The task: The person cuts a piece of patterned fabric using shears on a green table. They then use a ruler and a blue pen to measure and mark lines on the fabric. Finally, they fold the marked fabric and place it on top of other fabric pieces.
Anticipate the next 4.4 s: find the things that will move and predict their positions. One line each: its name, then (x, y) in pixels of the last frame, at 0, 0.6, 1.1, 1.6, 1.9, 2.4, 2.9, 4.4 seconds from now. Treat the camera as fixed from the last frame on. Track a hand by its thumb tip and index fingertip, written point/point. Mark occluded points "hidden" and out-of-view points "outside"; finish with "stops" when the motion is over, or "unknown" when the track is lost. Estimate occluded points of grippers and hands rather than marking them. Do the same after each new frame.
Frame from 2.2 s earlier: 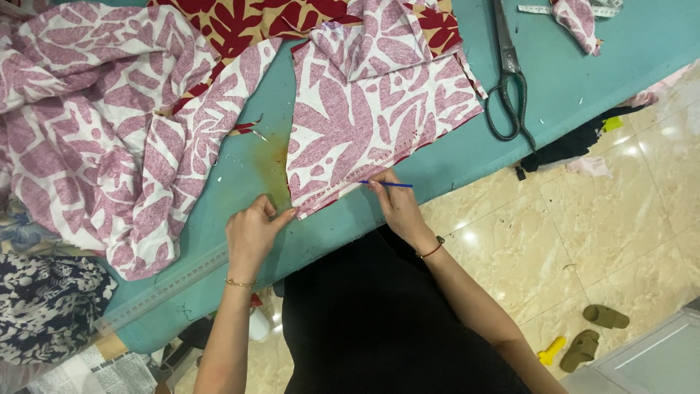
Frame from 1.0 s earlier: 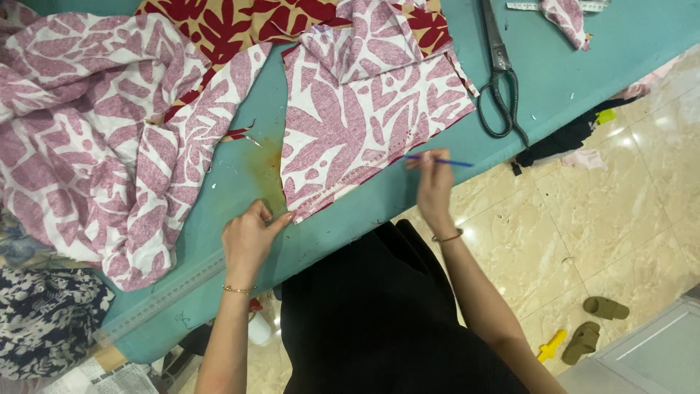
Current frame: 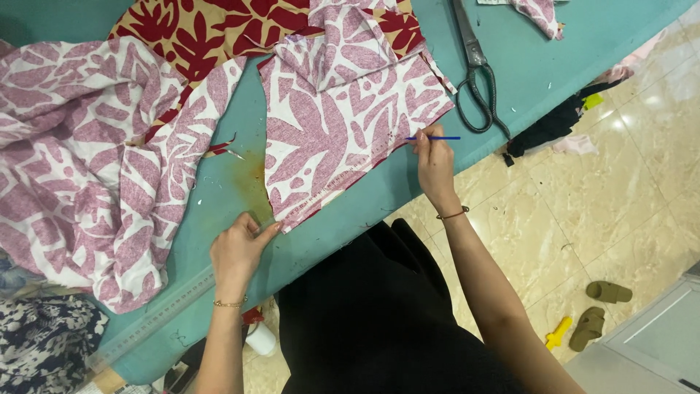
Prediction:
blue pen: (433, 138) (431, 132) (427, 142) (373, 194) (372, 195) (423, 162) (436, 140) (377, 183)
right hand: (420, 131)/(419, 137) (420, 126)/(418, 131) (413, 136)/(412, 141) (359, 191)/(358, 187) (358, 191)/(358, 187) (407, 154)/(404, 156) (424, 131)/(422, 136) (364, 180)/(365, 183)

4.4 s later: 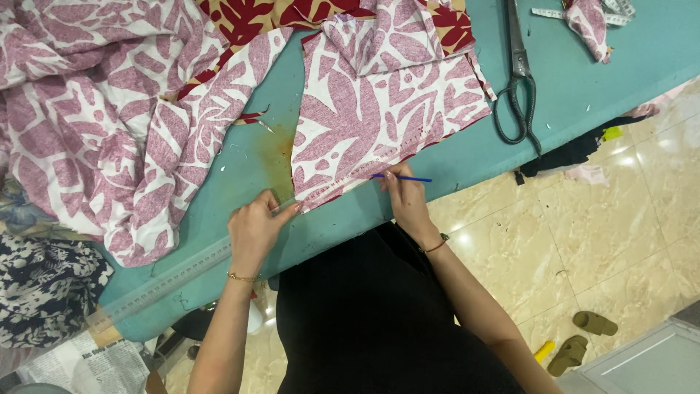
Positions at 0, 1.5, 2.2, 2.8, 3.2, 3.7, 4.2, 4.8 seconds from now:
long clear ruler: (259, 222) (259, 220) (259, 219) (258, 220) (261, 222) (260, 224) (260, 224) (285, 91)
blue pen: (401, 177) (394, 192) (395, 189) (397, 188) (405, 183) (398, 187) (409, 184) (496, 199)
left hand: (300, 208)/(273, 216) (300, 208)/(273, 216) (296, 210)/(275, 217) (296, 211)/(275, 216) (296, 212)/(275, 217) (296, 214)/(275, 219) (293, 215)/(274, 221) (295, 102)/(290, 111)
right hand: (390, 172)/(389, 175) (381, 184)/(383, 181) (383, 181)/(383, 178) (385, 180)/(385, 178) (393, 176)/(393, 174) (386, 180)/(387, 178) (395, 179)/(393, 178) (494, 188)/(473, 184)

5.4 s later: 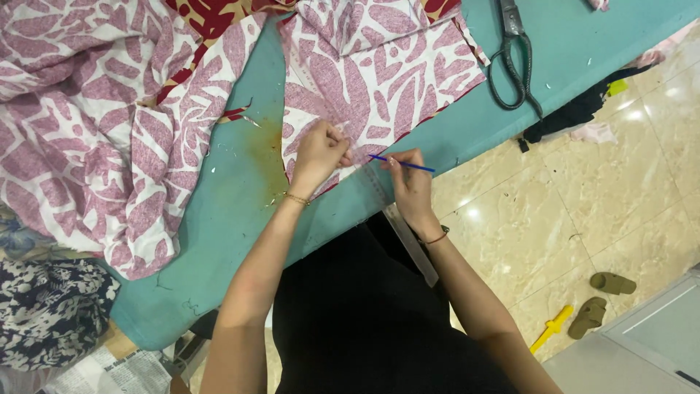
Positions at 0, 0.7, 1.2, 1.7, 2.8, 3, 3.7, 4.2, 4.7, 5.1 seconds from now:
long clear ruler: (352, 149) (349, 149) (351, 148) (307, 131) (308, 123) (310, 122) (401, 92) (407, 89) stops
blue pen: (401, 163) (386, 162) (387, 159) (416, 161) (393, 155) (412, 154) (491, 129) (479, 127) (473, 124) (474, 122)
left hand: (347, 139)/(338, 140) (347, 139)/(339, 143) (348, 139)/(340, 142) (336, 148)/(330, 150) (341, 143)/(331, 147) (340, 144)/(329, 147) (417, 107)/(404, 108) (424, 105)/(414, 107) stops
right hand: (394, 159)/(394, 160) (379, 158)/(381, 157) (381, 155)/(380, 155) (405, 155)/(404, 159) (385, 154)/(389, 153) (401, 155)/(406, 154) (482, 124)/(481, 125) (470, 121)/(469, 123) stops

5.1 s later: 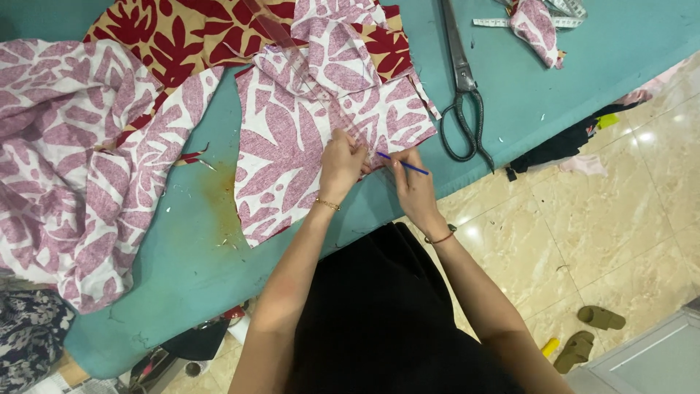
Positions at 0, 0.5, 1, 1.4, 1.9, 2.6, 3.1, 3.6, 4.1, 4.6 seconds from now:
long clear ruler: (347, 125) (318, 140) (253, 217) (283, 208) (312, 181) (312, 186) (318, 184) stops
blue pen: (402, 163) (449, 142) (473, 95) (408, 143) (405, 117) (450, 111) stops
large black shears: (465, 82) (464, 79) (482, 45) stops
left hand: (363, 144)/(353, 145) (343, 165)/(338, 162) (269, 213)/(262, 215) (303, 200)/(303, 199) (267, 241)/(252, 228) (248, 241)/(236, 228) (252, 240)/(242, 225) stops
right hand: (397, 161)/(397, 163) (449, 146)/(451, 134) (454, 109)/(463, 83) (400, 159)/(395, 137) (399, 136)/(392, 108) (441, 113)/(450, 86) stops

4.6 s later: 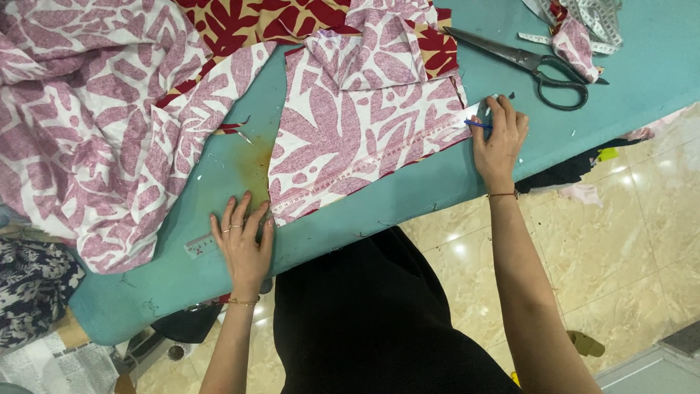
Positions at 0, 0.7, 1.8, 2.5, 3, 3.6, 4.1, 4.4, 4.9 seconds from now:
blue pen: (479, 125) (480, 124) (328, 225) (317, 224) (322, 221) (308, 221) (305, 235) (304, 227) (413, 186)
left hand: (271, 223)/(266, 207) (271, 222)/(267, 206) (303, 197)/(312, 178) (299, 201)/(311, 175) (298, 196)/(310, 176) (308, 185)/(334, 176) (300, 190)/(337, 178) (299, 192)/(336, 177) (359, 170)/(367, 169)
right hand: (473, 122)/(489, 99) (475, 120)/(490, 99) (322, 227)/(318, 224) (311, 227)/(309, 223) (315, 225)/(313, 218) (303, 224)/(299, 218) (313, 228)/(308, 224) (308, 232)/(297, 227) (402, 178)/(399, 173)

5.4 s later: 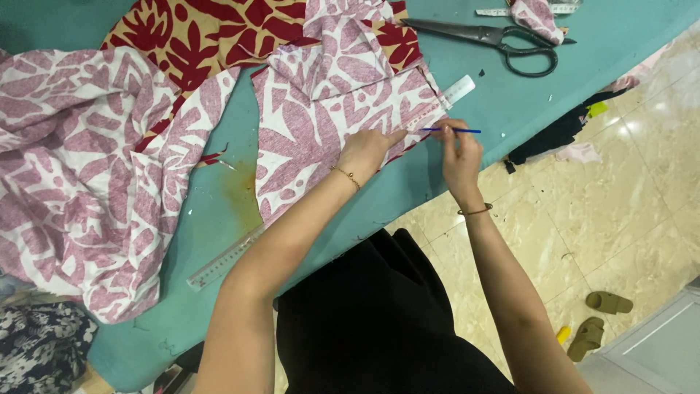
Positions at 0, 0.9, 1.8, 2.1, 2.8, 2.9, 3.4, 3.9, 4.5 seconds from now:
long clear ruler: (332, 181) (329, 184) (332, 184) (338, 191) (441, 109) (488, 43) outside stops
blue pen: (451, 130) (420, 165) (338, 236) (365, 191) (465, 114) (502, 71) (457, 6) (403, 38) (462, 119)
small leaf-patterned fabric piece: (341, 68) (341, 68) (341, 68) (341, 68) (341, 68) (341, 68) (341, 68) (362, 69) (373, 100)
left hand: (379, 143)/(404, 131) (375, 143)/(411, 128) (372, 154)/(387, 136) (333, 206)/(314, 187) (356, 126)/(342, 114) (326, 100)/(312, 89) (335, 72)/(318, 47) (331, 90)/(321, 83) (311, 138)/(310, 126)
right hand: (444, 127)/(438, 125) (412, 152)/(411, 147) (332, 231)/(328, 225) (373, 191)/(361, 178) (454, 113)/(462, 103) (490, 63)/(498, 58) (436, 4)/outside (389, 62)/(387, 40) (441, 121)/(428, 103)

